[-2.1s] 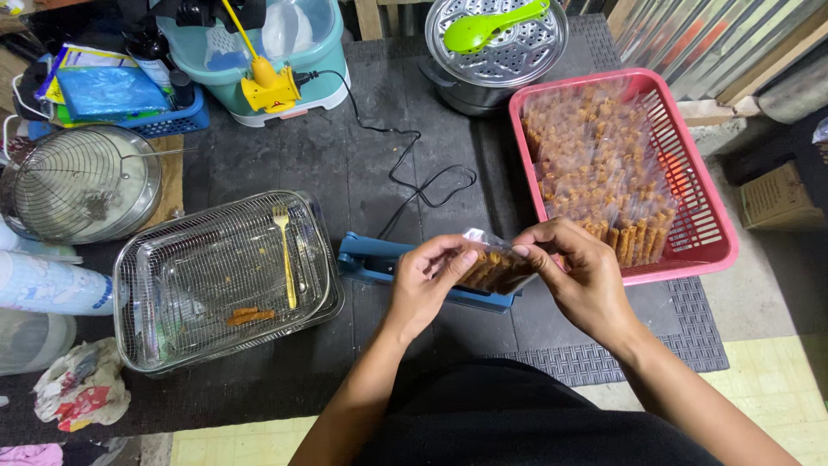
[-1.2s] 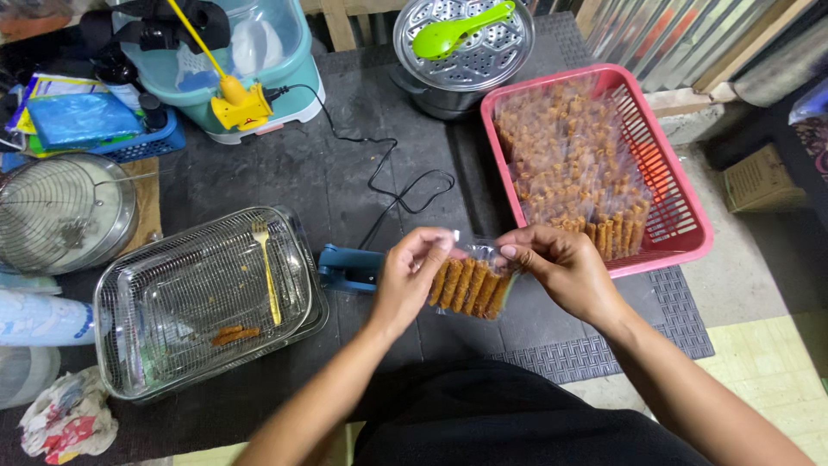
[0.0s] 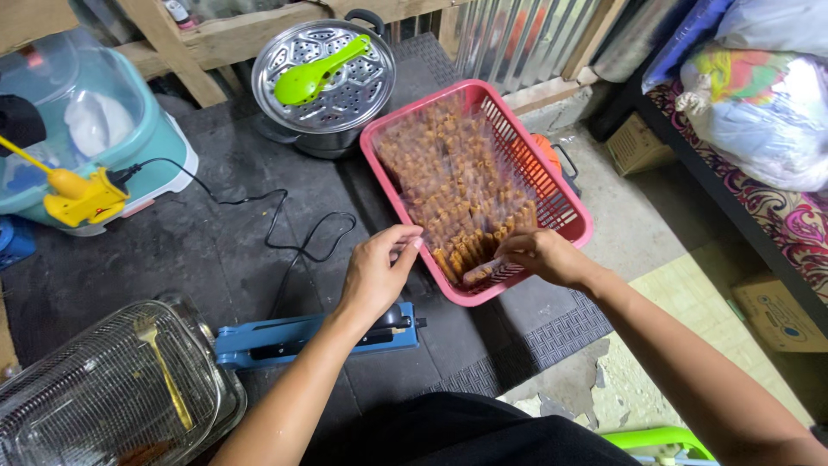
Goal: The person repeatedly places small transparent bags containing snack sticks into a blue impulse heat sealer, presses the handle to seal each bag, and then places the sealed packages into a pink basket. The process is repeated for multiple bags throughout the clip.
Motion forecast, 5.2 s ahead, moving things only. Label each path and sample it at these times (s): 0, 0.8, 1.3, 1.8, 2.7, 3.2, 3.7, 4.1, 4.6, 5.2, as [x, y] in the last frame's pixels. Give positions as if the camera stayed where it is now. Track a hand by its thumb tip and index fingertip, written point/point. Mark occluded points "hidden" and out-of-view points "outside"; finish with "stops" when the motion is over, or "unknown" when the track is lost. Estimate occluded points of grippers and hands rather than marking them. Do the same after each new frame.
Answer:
clear bag of snack sticks: hidden hidden [463, 241] [433, 259] [363, 421] [371, 411] [347, 379] stops
left hand: [418, 242]/[418, 229] [419, 240]/[417, 228] [413, 243]/[411, 232] [441, 267]/[426, 229] [374, 422]/[368, 386] [361, 407]/[368, 385] [324, 389]/[333, 376] [332, 388]/[338, 373] stops
right hand: [509, 260]/[500, 254] [490, 230]/[480, 215] [478, 235]/[472, 222] [467, 257]/[468, 225] [387, 408]/[386, 383] [389, 404]/[386, 396] [372, 380]/[369, 381] [373, 372]/[367, 372] [374, 389]/[354, 365] [392, 366]/[357, 332]

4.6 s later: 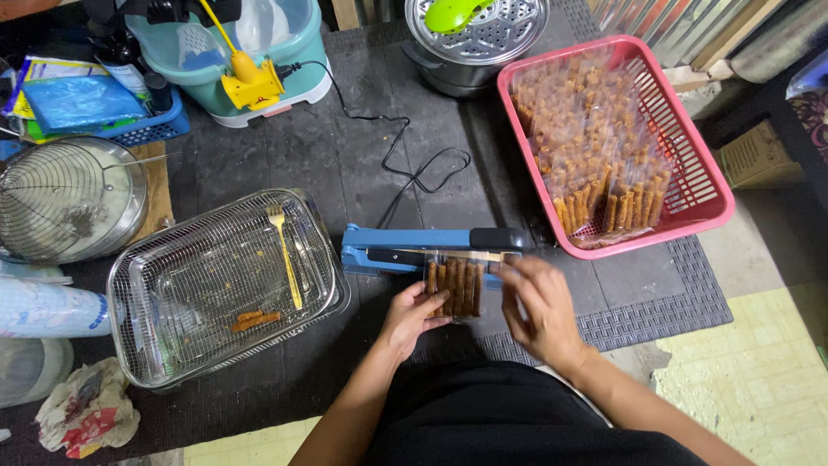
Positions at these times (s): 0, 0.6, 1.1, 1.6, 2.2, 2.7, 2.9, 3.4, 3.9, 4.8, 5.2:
clear bag of snack sticks: [454, 286] [455, 290] [454, 293] [454, 294] [456, 295] [455, 294] [454, 293] [457, 296] [478, 304] [519, 288] [583, 252]
left hand: [443, 294]/[447, 286] [444, 294]/[447, 287] [444, 295]/[446, 288] [443, 296]/[445, 290] [445, 297]/[446, 292] [445, 297]/[447, 292] [445, 296]/[448, 291] [445, 305]/[449, 298] [465, 320]/[473, 308] [514, 291]/[518, 270] [589, 244]/[592, 233]
right hand: [506, 293]/[497, 265] [522, 280]/[502, 238] [524, 282]/[501, 246] [524, 285]/[501, 248] [525, 285]/[502, 248] [526, 286]/[503, 249] [524, 284]/[502, 245] [543, 282]/[549, 240] [507, 308]/[504, 297] [567, 281]/[562, 265] [626, 246]/[617, 237]

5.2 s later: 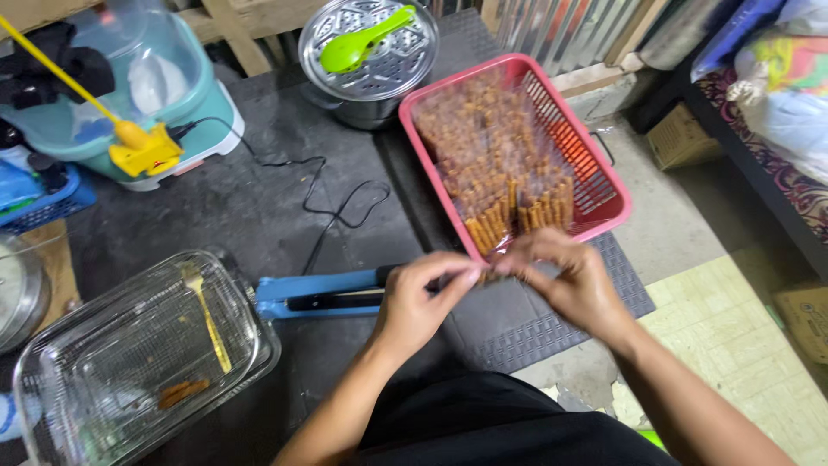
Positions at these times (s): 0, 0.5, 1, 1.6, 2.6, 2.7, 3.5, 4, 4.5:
clear bag of snack sticks: [489, 273] [532, 239] [537, 240] [534, 252] stops
clear bag of snack sticks: hidden hidden [507, 205] [523, 181] [398, 345] [396, 341] [387, 328] stops
left hand: [473, 275]/[475, 264] [522, 233]/[519, 237] [522, 245]/[517, 243] [515, 247]/[503, 238] [381, 346]/[390, 341] [377, 342]/[388, 337] [375, 327]/[381, 324] stops
right hand: [507, 273]/[499, 265] [557, 227]/[547, 219] [532, 197]/[523, 178] [548, 171]/[550, 160] [413, 345]/[412, 338] [411, 337]/[410, 335] [413, 323]/[402, 300] [418, 314]/[394, 270] [429, 304]/[401, 274]

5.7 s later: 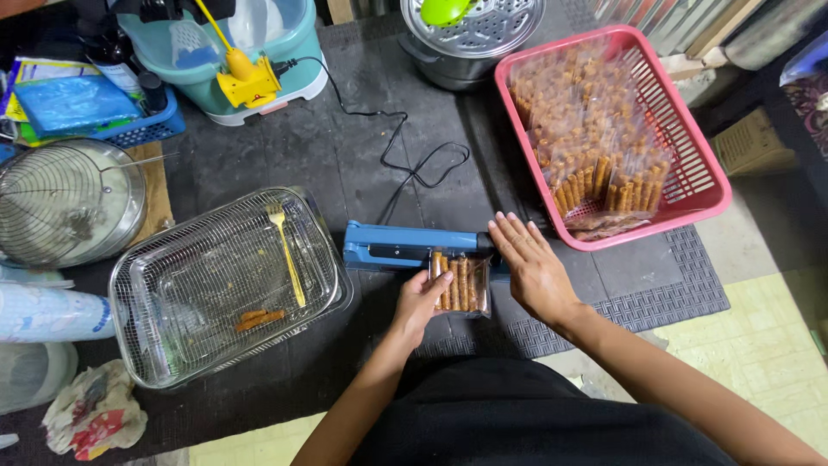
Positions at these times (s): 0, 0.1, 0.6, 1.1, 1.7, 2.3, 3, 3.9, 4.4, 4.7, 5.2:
clear bag of snack sticks: [459, 282] [459, 280] [475, 302] [495, 301] [480, 303] [456, 285] stops
left hand: [448, 274]/[451, 276] [449, 275]/[451, 277] [460, 300]/[464, 295] [483, 307]/[483, 295] [463, 307]/[467, 295] [445, 283]/[449, 282] [442, 275]/[446, 275] stops
right hand: [521, 259]/[493, 220] [531, 260]/[506, 215] [535, 289]/[530, 265] [539, 294]/[533, 285] [521, 289]/[513, 277] [551, 250]/[546, 242] [496, 197]/[497, 187] [493, 217]/[486, 217] stops

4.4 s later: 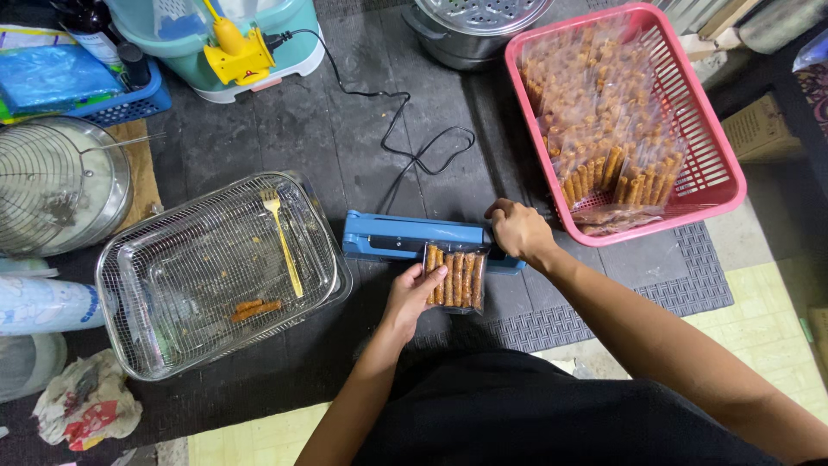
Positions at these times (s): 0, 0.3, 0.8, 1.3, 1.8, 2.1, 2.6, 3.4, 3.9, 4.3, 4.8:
clear bag of snack sticks: [454, 277] [454, 279] [454, 278] [461, 292] [506, 302] [509, 304] [510, 308] [526, 313] [522, 319] stops
left hand: [442, 269]/[445, 271] [442, 270]/[445, 271] [443, 270]/[446, 272] [448, 290]/[453, 287] [491, 306]/[493, 296] [492, 310]/[490, 302] [491, 319]/[495, 292] [507, 324]/[511, 286] [502, 325]/[508, 293] [511, 335]/[517, 305] [506, 335]/[514, 304]
right hand: [499, 210]/[489, 215] [500, 209]/[489, 216] [499, 211]/[490, 212] [561, 230]/[571, 201] [552, 293]/[543, 286] [556, 301]/[553, 297] [555, 326]/[556, 314] [582, 324]/[586, 317] [578, 339]/[583, 330] [557, 347]/[551, 327] [549, 344]/[553, 330]

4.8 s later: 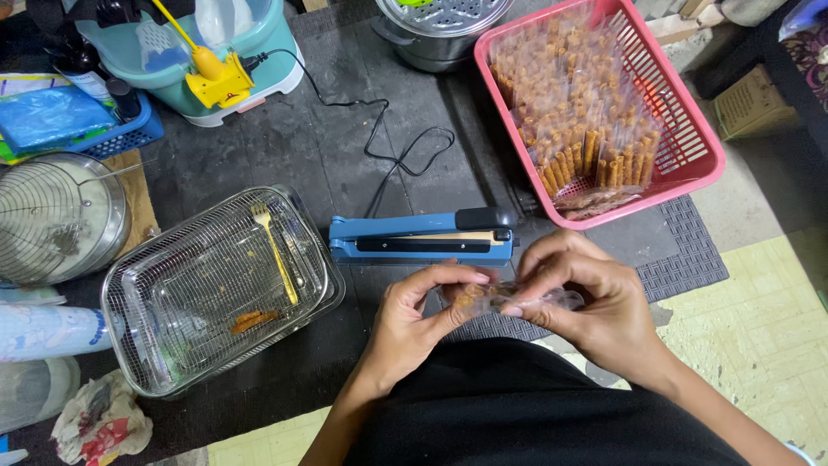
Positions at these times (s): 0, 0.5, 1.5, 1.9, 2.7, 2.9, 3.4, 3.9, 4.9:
clear bag of snack sticks: [489, 299] [487, 297] [457, 294] [457, 287] [447, 275] [452, 279] [466, 277] [481, 276] [482, 273]
left hand: [477, 312]/[482, 281] [478, 308]/[480, 277] [435, 271]/[442, 274] [443, 286]/[449, 278] [430, 273]/[434, 273] [436, 278]/[440, 274] [452, 278]/[457, 270] [469, 277]/[472, 269] [471, 275]/[474, 270]
right hand: [516, 316]/[519, 302] [504, 306]/[503, 287] [491, 269]/[486, 267] [482, 253]/[480, 254] [521, 175]/[517, 172] [539, 224]/[534, 222] [502, 239]/[498, 231] stops

